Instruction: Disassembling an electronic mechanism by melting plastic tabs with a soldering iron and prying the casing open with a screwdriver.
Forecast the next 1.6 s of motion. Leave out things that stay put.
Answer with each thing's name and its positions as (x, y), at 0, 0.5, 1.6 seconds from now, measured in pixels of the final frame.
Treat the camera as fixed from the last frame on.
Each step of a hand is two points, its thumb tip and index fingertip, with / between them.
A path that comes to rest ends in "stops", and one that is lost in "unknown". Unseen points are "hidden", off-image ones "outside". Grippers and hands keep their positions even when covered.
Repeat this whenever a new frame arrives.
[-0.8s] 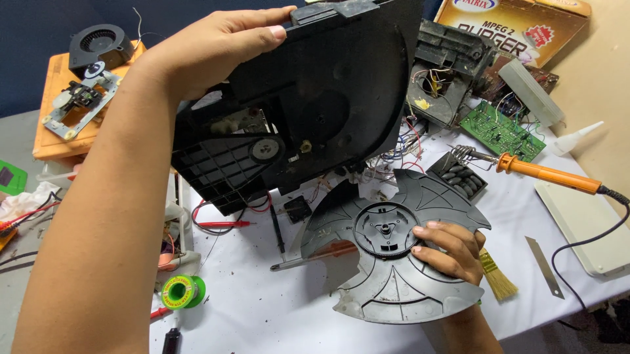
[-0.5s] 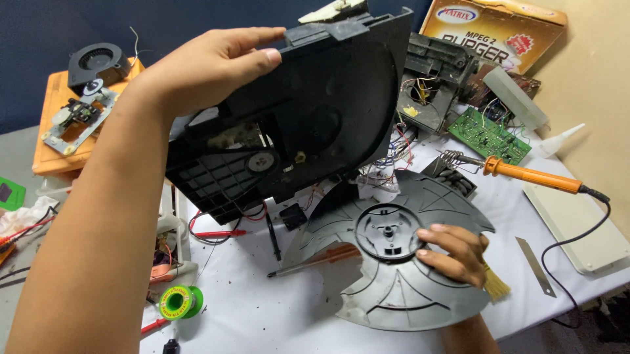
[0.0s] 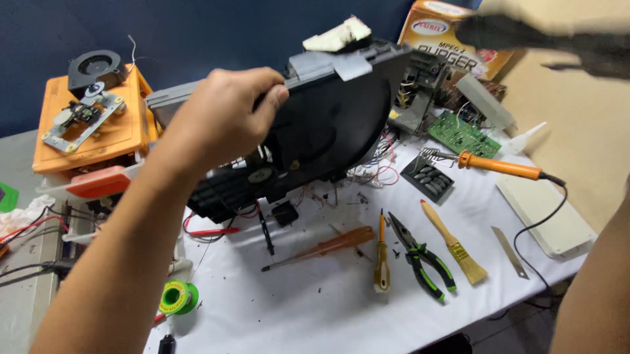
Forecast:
black plastic disc drive chassis: (295, 133) (331, 177) (335, 235)
left hand: (283, 94)/(278, 100) (317, 199)/(321, 181) (366, 289)/(363, 271)

